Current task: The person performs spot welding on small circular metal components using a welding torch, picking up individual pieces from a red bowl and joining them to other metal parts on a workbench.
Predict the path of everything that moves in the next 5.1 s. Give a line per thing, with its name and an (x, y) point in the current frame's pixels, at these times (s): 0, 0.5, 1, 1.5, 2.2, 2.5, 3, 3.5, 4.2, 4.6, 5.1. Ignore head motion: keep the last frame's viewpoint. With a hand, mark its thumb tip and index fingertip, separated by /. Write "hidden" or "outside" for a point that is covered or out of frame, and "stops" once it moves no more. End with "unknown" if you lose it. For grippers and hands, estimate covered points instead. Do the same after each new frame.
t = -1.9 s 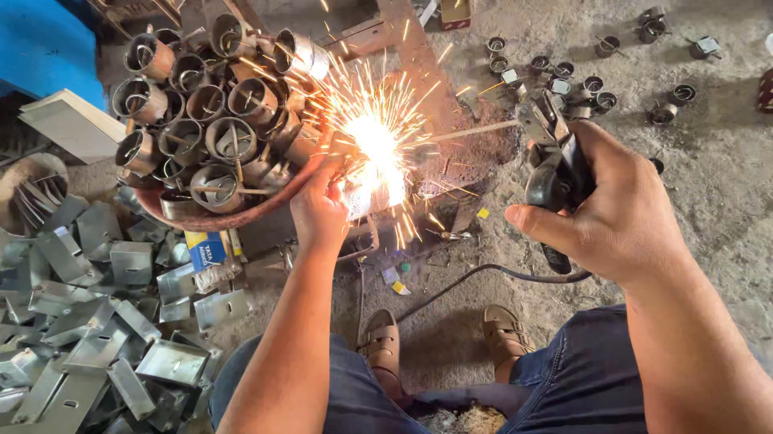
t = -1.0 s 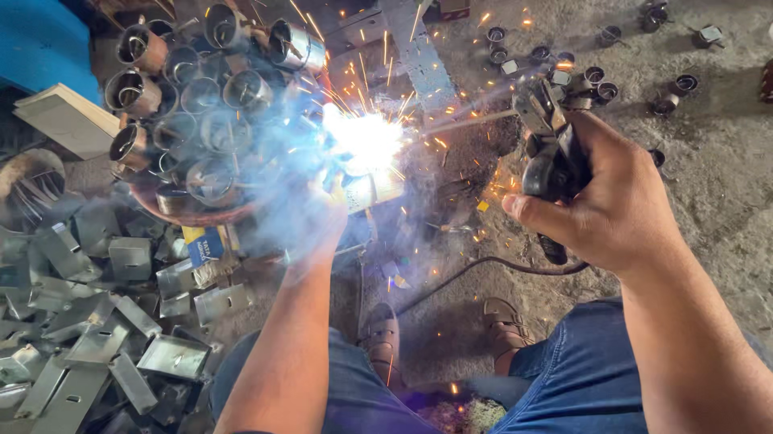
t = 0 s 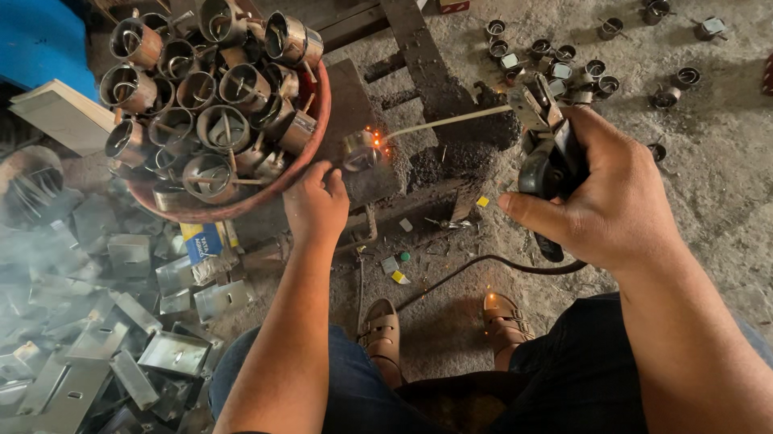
black electrode holder with welding rod: (554, 157) (549, 157) (547, 159) (575, 145) (581, 136) (548, 158) (546, 157) (544, 161) (595, 120) (642, 108) (640, 162)
metal ring with cross pin: (360, 151) (360, 152) (358, 151) (358, 150) (354, 152) (356, 151) hidden hidden (358, 148) (359, 155) (421, 209)
left hand: (337, 172)/(329, 166) (337, 169)/(323, 167) (334, 172)/(329, 169) (333, 171)/(331, 169) (330, 172)/(327, 179) (332, 172)/(330, 177) (332, 172)/(336, 163) (333, 172)/(331, 170) (334, 169)/(329, 172) (337, 174)/(334, 175) (405, 207)/(403, 204)
right hand: (504, 197)/(551, 167) (499, 204)/(537, 160) (499, 202)/(540, 156) (553, 125)/(555, 120) (536, 159)/(581, 137) (507, 186)/(536, 152) (504, 195)/(528, 150) (504, 199)/(527, 156) (541, 145)/(590, 115) (576, 124)/(628, 98) (623, 120)/(648, 92)

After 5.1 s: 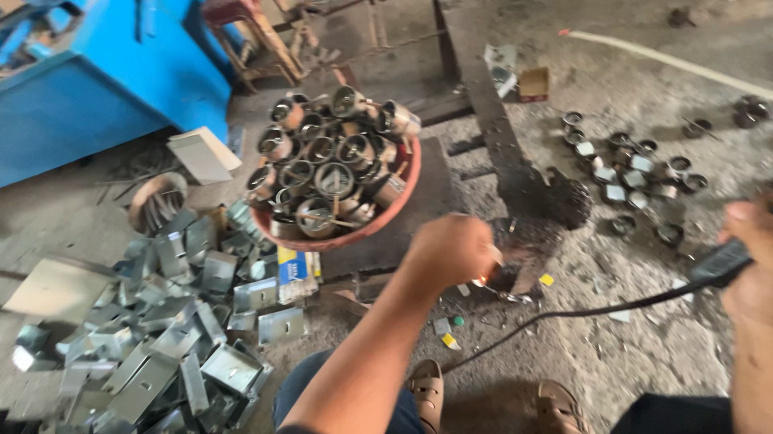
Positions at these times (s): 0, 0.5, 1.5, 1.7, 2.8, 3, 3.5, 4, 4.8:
black electrode holder with welding rod: (734, 258) (734, 244) (735, 209) (681, 215) (638, 227) stops
metal ring with cross pin: (493, 263) (671, 180) hidden hidden hidden hidden hidden hidden hidden
metal ring with cross pin: (277, 145) (277, 145) (295, 142) (425, 223) (446, 193) stops
left hand: (483, 256)/(480, 254) (372, 135)/(377, 133) (276, 148)/(270, 147) (404, 232)/(402, 236) (422, 205)/(423, 201) (424, 206)/(424, 200) (422, 206)/(426, 193) stops
right hand: (718, 215)/(747, 194) (688, 203)/(695, 203) (684, 216)/(732, 184) (639, 229)/(684, 211) (592, 250)/(636, 232) (592, 254)/(630, 234) (586, 257)/(619, 222) (593, 254)/(622, 230) (597, 253)/(622, 229)

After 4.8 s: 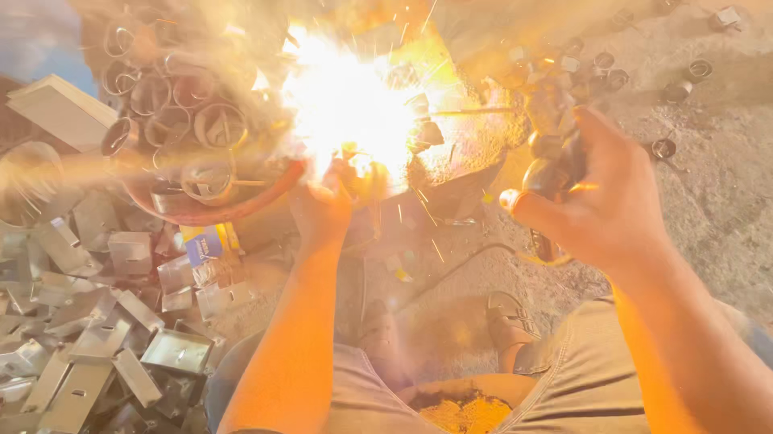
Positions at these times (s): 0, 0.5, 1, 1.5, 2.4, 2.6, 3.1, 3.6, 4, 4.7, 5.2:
black electrode holder with welding rod: (553, 163) (549, 167) (545, 170) (609, 120) (657, 158) (651, 165) (638, 141) (558, 203) (452, 238) (446, 228) (451, 226)
metal ring with cross pin: (360, 149) (359, 148) (360, 147) (349, 153) (591, 149) stops
metal ring with cross pin: (208, 176) (208, 176) (208, 176) (208, 176) (208, 176) (208, 176) (203, 222) (296, 234) (333, 225) (348, 226) (357, 223)
left hand: (337, 166)/(334, 154) (337, 169)/(331, 156) (337, 169)/(334, 158) (345, 171)/(344, 165) (242, 186)/(240, 194) (211, 221)/(201, 208) (194, 210)/(192, 207) (283, 224)/(289, 222) (322, 223)/(328, 221) (342, 222)/(346, 223) (345, 227)/(348, 213)
right hand: (518, 201)/(542, 165) (509, 198)/(547, 172) (506, 204)/(534, 167) (552, 144)/(599, 118) (626, 124)/(665, 86) (618, 125)/(656, 84) (606, 122)/(649, 79) (567, 153)/(558, 139) (462, 218)/(438, 191) (453, 210)/(438, 188) (443, 220)/(441, 190)

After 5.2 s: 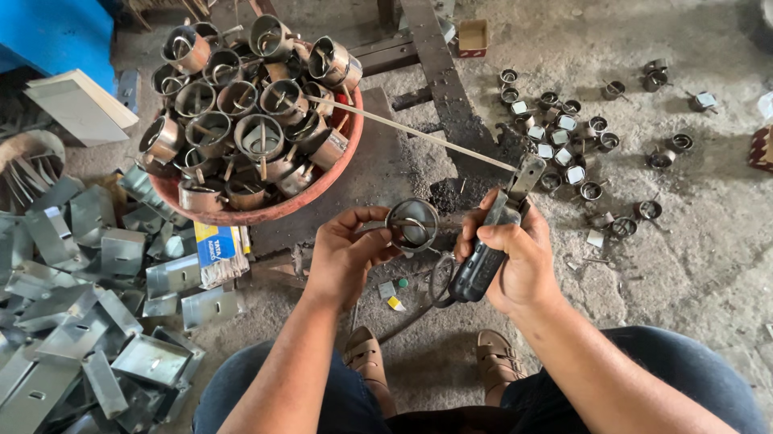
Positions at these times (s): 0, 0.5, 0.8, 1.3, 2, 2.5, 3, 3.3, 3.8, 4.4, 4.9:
black electrode holder with welding rod: (493, 239) (503, 228) (504, 228) (500, 228) (516, 214) (641, 170) (600, 187) (588, 195) (577, 201) (584, 197) (576, 199)
metal ring with cross pin: (412, 225) (423, 223) (425, 221) (432, 224) (415, 193) (392, 176) (399, 169) (397, 171) stops
left hand: (385, 231)/(388, 218) (389, 229)/(394, 216) (390, 230)/(397, 216) (398, 233)/(402, 220) (386, 218)/(381, 225) (375, 192)/(367, 192) (372, 192)/(368, 186) (372, 191)/(369, 187) (370, 192)/(368, 184) (369, 190)/(365, 177) (371, 193)/(368, 189)
right hand: (487, 233)/(486, 206) (484, 235)/(492, 205) (488, 234)/(494, 206) (480, 237)/(487, 210) (493, 213)/(510, 188) (601, 192)/(637, 172) (566, 220)/(603, 202) (554, 224)/(588, 205) (547, 228)/(571, 186) (549, 223)/(565, 175) (545, 229)/(562, 188)

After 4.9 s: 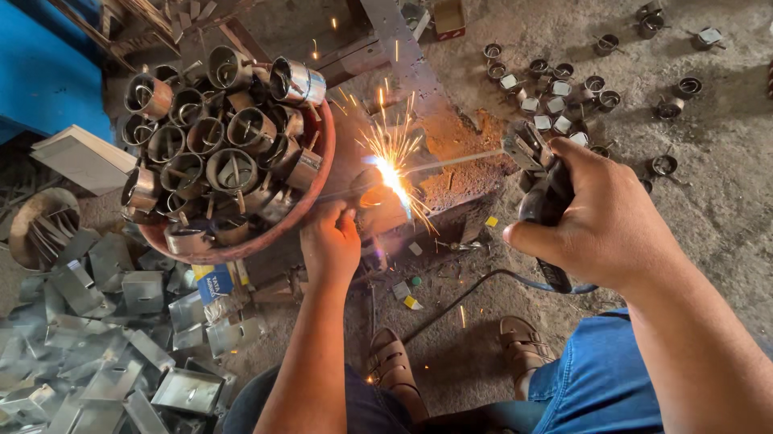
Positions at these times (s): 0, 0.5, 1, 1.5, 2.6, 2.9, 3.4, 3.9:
black electrode holder with welding rod: (547, 195) (545, 191) (541, 194) (538, 195) (627, 157) (620, 169) (604, 167) (606, 164)
metal ring with cross pin: (370, 187) (370, 184) (369, 187) (366, 187) (379, 231) (488, 147) (599, 127) (599, 127)
metal ring with cross pin: (231, 171) (231, 171) (231, 171) (231, 171) (231, 171) (231, 171) (232, 194) (219, 188)
left hand: (350, 211)/(347, 207) (349, 212)/(353, 199) (344, 210)/(340, 203) (347, 213)/(344, 206) (368, 230)/(370, 232) (442, 197)/(427, 154) (248, 220)/(237, 226) (224, 214)/(232, 218)
right hand: (518, 233)/(532, 184) (516, 227)/(527, 172) (518, 229)/(536, 192) (509, 231)/(526, 189) (560, 176)/(612, 148) (590, 160)/(619, 141) (579, 153)/(603, 136) (572, 165)/(590, 143)

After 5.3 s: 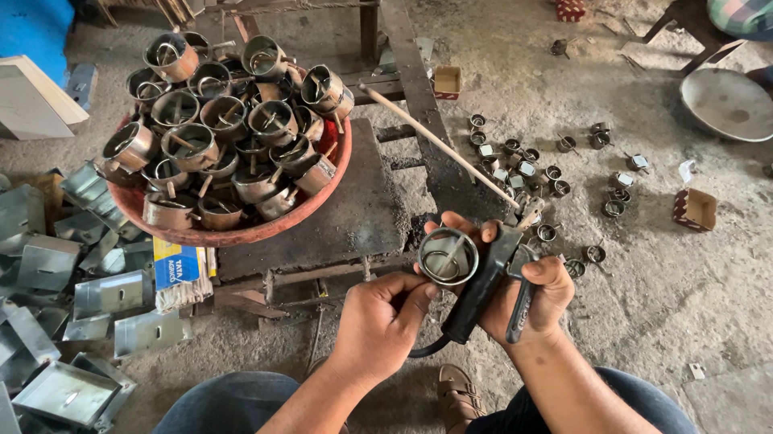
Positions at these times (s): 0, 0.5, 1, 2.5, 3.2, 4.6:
black electrode holder with welding rod: (493, 275) (489, 271) (534, 251) (569, 258) (567, 253) (564, 253)
metal ring with cross pin: (448, 256) (438, 263) (398, 200) (397, 202) hidden (394, 203)
left hand: (431, 292)/(435, 306) (424, 281)/(420, 290) (385, 215)/(373, 219) (371, 218)/(370, 202) (372, 216)/(370, 200) (368, 219)/(366, 206)
right hand: (528, 270)/(485, 234) (502, 286)/(476, 244) (531, 237)/(532, 220) (540, 277)/(564, 260) (546, 277)/(575, 248) (543, 282)/(559, 236)

